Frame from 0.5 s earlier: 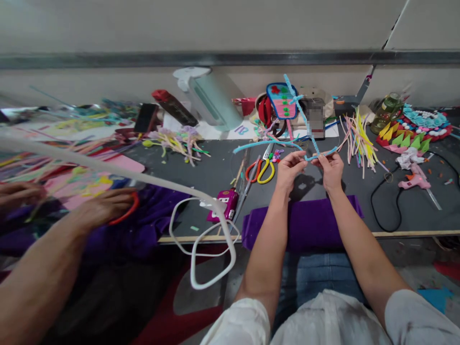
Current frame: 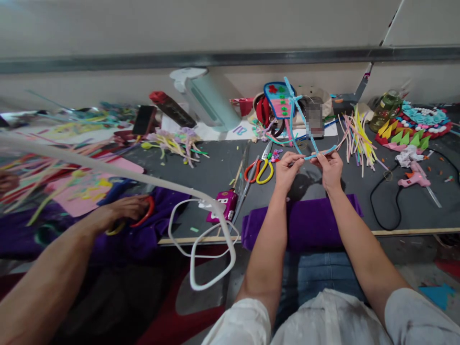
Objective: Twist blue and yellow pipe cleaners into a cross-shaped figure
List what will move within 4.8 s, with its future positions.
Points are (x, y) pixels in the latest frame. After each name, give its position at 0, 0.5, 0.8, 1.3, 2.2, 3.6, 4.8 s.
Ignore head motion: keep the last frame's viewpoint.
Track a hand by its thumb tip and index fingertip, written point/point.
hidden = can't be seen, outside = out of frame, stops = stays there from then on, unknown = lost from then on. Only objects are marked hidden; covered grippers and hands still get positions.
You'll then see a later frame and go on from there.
left hand: (305, 160)/(305, 157) (303, 159)/(301, 165) (306, 165)/(307, 163) (310, 171)/(310, 165) (307, 162)/(301, 166) (303, 160)/(303, 166) (307, 162)/(302, 164)

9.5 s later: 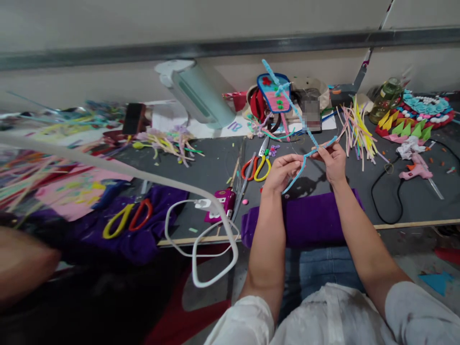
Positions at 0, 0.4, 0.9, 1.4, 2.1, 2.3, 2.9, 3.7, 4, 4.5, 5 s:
left hand: (302, 163)/(303, 160) (305, 165)/(304, 161) (307, 163)/(305, 157) (303, 157)/(298, 159) (298, 153)/(293, 152) (300, 156)/(298, 146) (304, 157)/(303, 153) (298, 153)/(302, 154) (303, 157)/(302, 150) (304, 155)/(300, 156) (302, 157)/(299, 155)

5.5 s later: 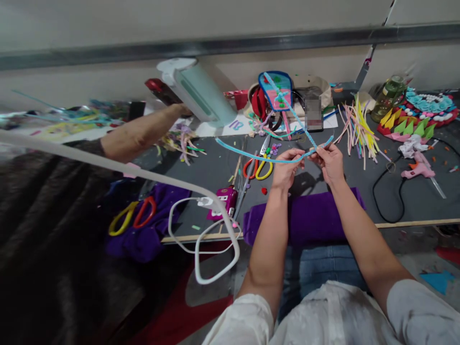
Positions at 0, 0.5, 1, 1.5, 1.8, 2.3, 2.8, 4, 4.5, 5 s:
left hand: (303, 157)/(301, 154) (298, 149)/(296, 153) (298, 149)/(294, 153) (300, 155)/(300, 148) (299, 151)/(298, 146) (296, 152)/(294, 148) (304, 153)/(300, 152) (303, 151)/(303, 150) (301, 150)/(302, 147) (299, 151)/(299, 146)

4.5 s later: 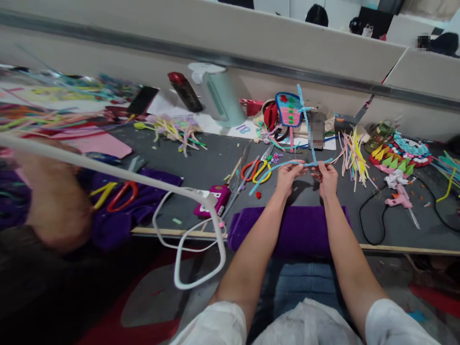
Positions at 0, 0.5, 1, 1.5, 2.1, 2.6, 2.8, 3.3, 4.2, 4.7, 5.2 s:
blue pipe cleaner cross figure: (313, 150) (311, 150) (315, 154) (317, 153) (321, 151) (321, 150) (320, 151) (314, 152) (314, 150) (306, 151) (302, 154)
left hand: (304, 165)/(304, 163) (301, 165)/(301, 162) (301, 165)/(303, 161) (299, 162)/(300, 163) (304, 165)/(304, 168) (301, 165)/(303, 162) (300, 164)/(300, 160) (301, 167)/(302, 164) (299, 166)/(298, 164) (297, 163)/(293, 168) (298, 164)/(292, 164)
right hand: (320, 163)/(319, 164) (325, 162)/(324, 164) (314, 166)/(314, 166) (315, 165)/(315, 165) (320, 163)/(318, 166) (319, 163)/(317, 165) (318, 163)/(317, 164) (313, 165)/(313, 166) (312, 166)/(312, 166) (308, 170)/(307, 169) (305, 172)/(304, 171)

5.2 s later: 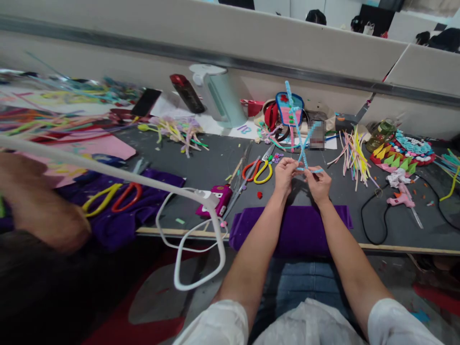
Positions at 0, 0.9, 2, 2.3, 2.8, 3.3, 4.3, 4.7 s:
blue pipe cleaner cross figure: (303, 153) (302, 152) (304, 152) (315, 151) stops
right hand: (306, 171)/(305, 170) (306, 170)/(306, 170) (310, 169)/(309, 169) (316, 165)/(315, 165) (316, 166)/(315, 166) stops

